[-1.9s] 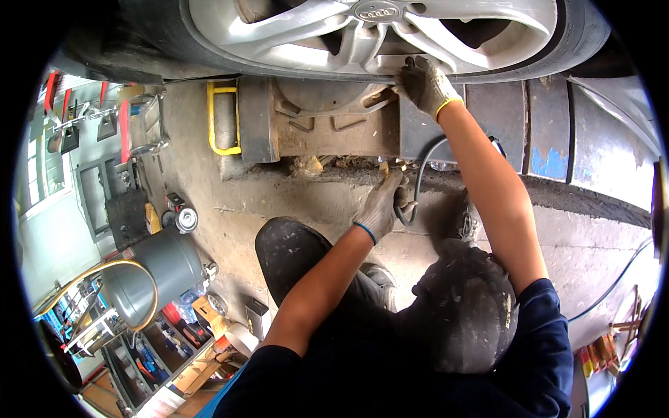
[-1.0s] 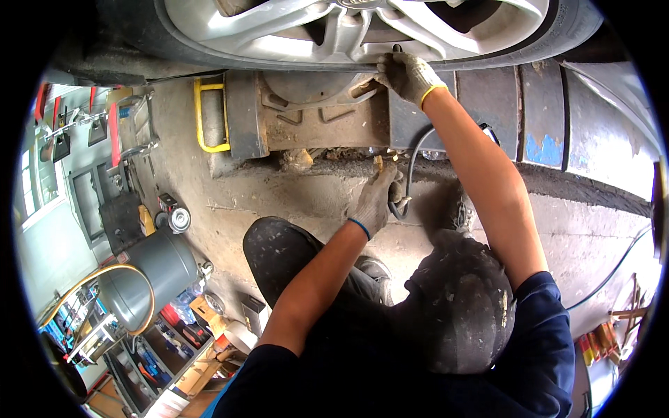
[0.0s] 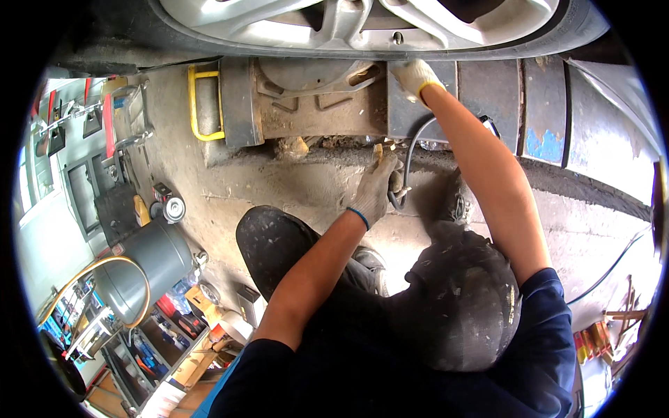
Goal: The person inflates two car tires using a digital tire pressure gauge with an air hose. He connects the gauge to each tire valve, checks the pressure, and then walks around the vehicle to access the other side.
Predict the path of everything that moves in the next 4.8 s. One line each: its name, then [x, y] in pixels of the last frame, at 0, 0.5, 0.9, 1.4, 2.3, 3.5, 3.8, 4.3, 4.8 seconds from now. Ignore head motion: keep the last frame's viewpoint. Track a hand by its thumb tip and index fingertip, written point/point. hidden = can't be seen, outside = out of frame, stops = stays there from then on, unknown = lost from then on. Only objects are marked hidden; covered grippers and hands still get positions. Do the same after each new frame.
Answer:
digital tire inflator gauge with black hose: [488, 127] [487, 129] [476, 136] [486, 135] [473, 175] [470, 177] [458, 181] [458, 172] [471, 169]
small black valve cap: [411, 58] [422, 79] [430, 94] stops
blue air supply hose: [607, 273] [607, 273] [607, 273] [600, 262] [590, 271] [588, 267] [585, 272] [584, 273] [584, 265]
left hand: [393, 157]/[399, 167] [394, 155]/[399, 165] [393, 147]/[398, 159] [375, 91]/[399, 111] [391, 44]/[400, 63] [383, 32]/[402, 53] [354, 63]/[368, 81] [359, 89]/[365, 103] [359, 92]/[366, 106]
right hand: [390, 71]/[400, 77] [425, 91]/[432, 95] [459, 80]/[466, 89] [494, 181]/[503, 173] [472, 227]/[473, 216] [469, 226]/[471, 216] [469, 224]/[476, 214] [472, 216]/[480, 204] [470, 202]/[481, 186]

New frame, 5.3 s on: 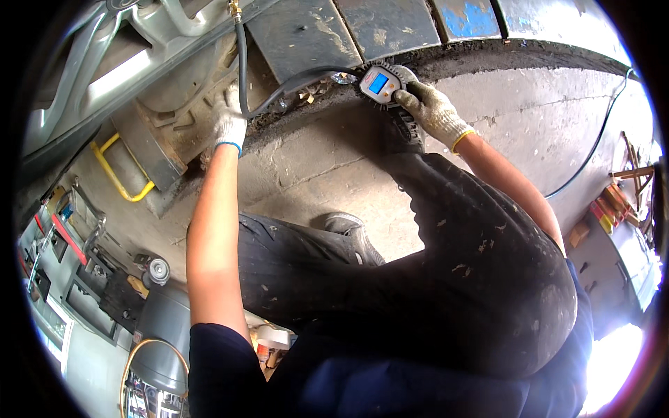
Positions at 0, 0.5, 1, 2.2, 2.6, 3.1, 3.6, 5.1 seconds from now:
blue air supply hose: [594, 148] [587, 153] stops
left hand: [227, 84]/[237, 89] [278, 139]/[266, 148] [278, 139]/[267, 147] [276, 139]/[266, 150] [277, 138]/[266, 145] stops

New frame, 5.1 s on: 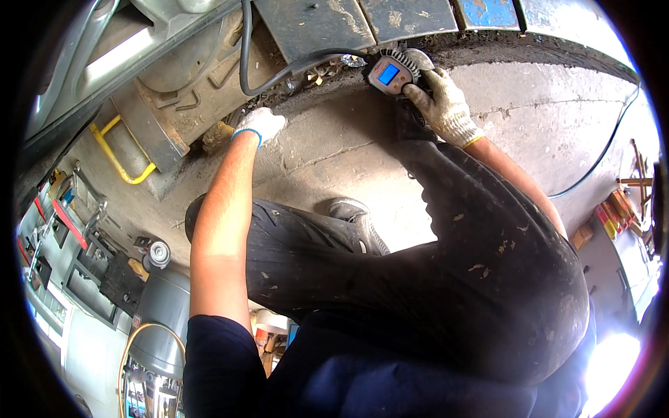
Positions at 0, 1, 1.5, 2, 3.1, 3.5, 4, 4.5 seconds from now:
digital tire inflator gauge with black hose: [389, 74] [406, 64] [397, 66] stops
left hand: [282, 123]/[270, 128] [282, 123]/[269, 124] [282, 122]/[268, 119] [281, 123]/[266, 117] [281, 123]/[268, 118] [282, 123]/[268, 119] [218, 23]/[224, 29] outside
right hand: [410, 88]/[417, 61] [433, 118]/[440, 99] [430, 114]/[438, 97] [434, 115]/[439, 100] [419, 89]/[434, 88] unknown

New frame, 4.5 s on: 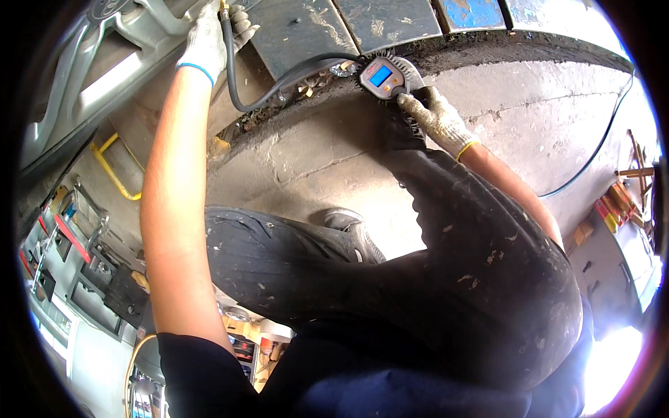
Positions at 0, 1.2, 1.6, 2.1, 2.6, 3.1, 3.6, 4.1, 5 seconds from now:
small black valve cap: [298, 20] [298, 20] [298, 20] [260, 5] outside stops
left hand: [220, 2]/[239, 10] [223, 9]/[236, 23] [258, 52]/[227, 43] [305, 14]/[296, 13] [221, 1]/[227, 2] outside outside [220, 1]/[239, 1] outside/[229, 1]
right hand: [401, 100]/[418, 93] [405, 104]/[422, 94] [408, 116]/[424, 97] stops

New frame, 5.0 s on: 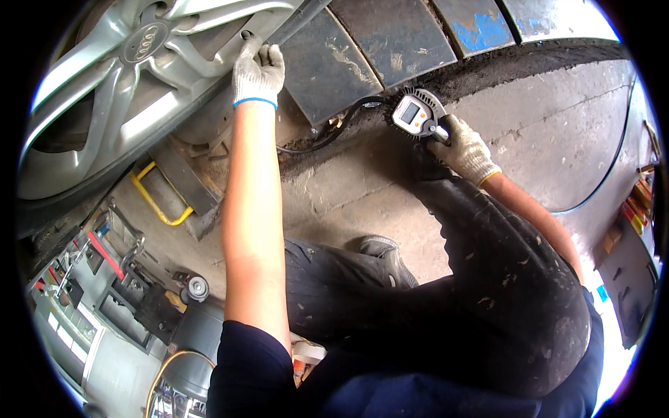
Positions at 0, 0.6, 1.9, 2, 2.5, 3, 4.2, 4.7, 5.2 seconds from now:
digital tire inflator gauge with black hose: [411, 113] [411, 115] [411, 114] [412, 114] [409, 114] [411, 113] [413, 107] [422, 110] [425, 112]
blue air supply hose: [609, 171] [609, 172] [609, 175] [567, 210] [567, 208] [566, 210] [611, 167] [624, 100] [622, 111]
left hand: [239, 40]/[256, 44] [246, 36]/[261, 41] [253, 35]/[260, 42] [251, 32]/[264, 38] [235, 39]/[252, 42] [241, 34]/[263, 35] [486, 267]/[490, 117] [477, 397]/[548, 332] [472, 417]/[542, 374]

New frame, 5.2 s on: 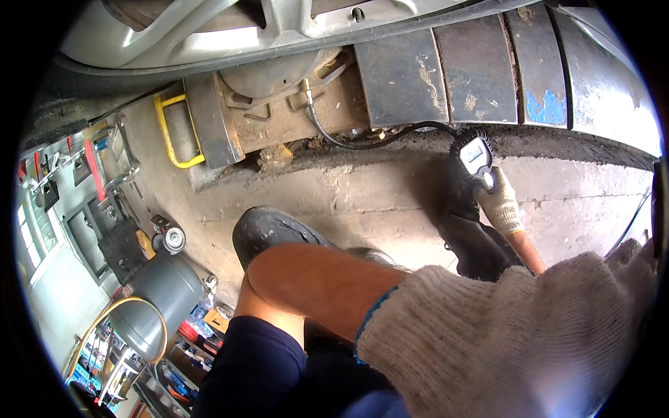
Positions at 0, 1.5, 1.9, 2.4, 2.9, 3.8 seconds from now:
digital tire inflator gauge with black hose: [475, 155] [472, 154] [489, 162] outside hidden hidden
blue air supply hose: [636, 214] [620, 237] [633, 247] hidden hidden hidden
left hand: [520, 415]/[587, 365] [316, 133]/[314, 108] [304, 136]/[289, 113] outside unknown
right hand: [479, 187]/[486, 176] [479, 187]/[487, 174] [518, 203]/[514, 179] unknown

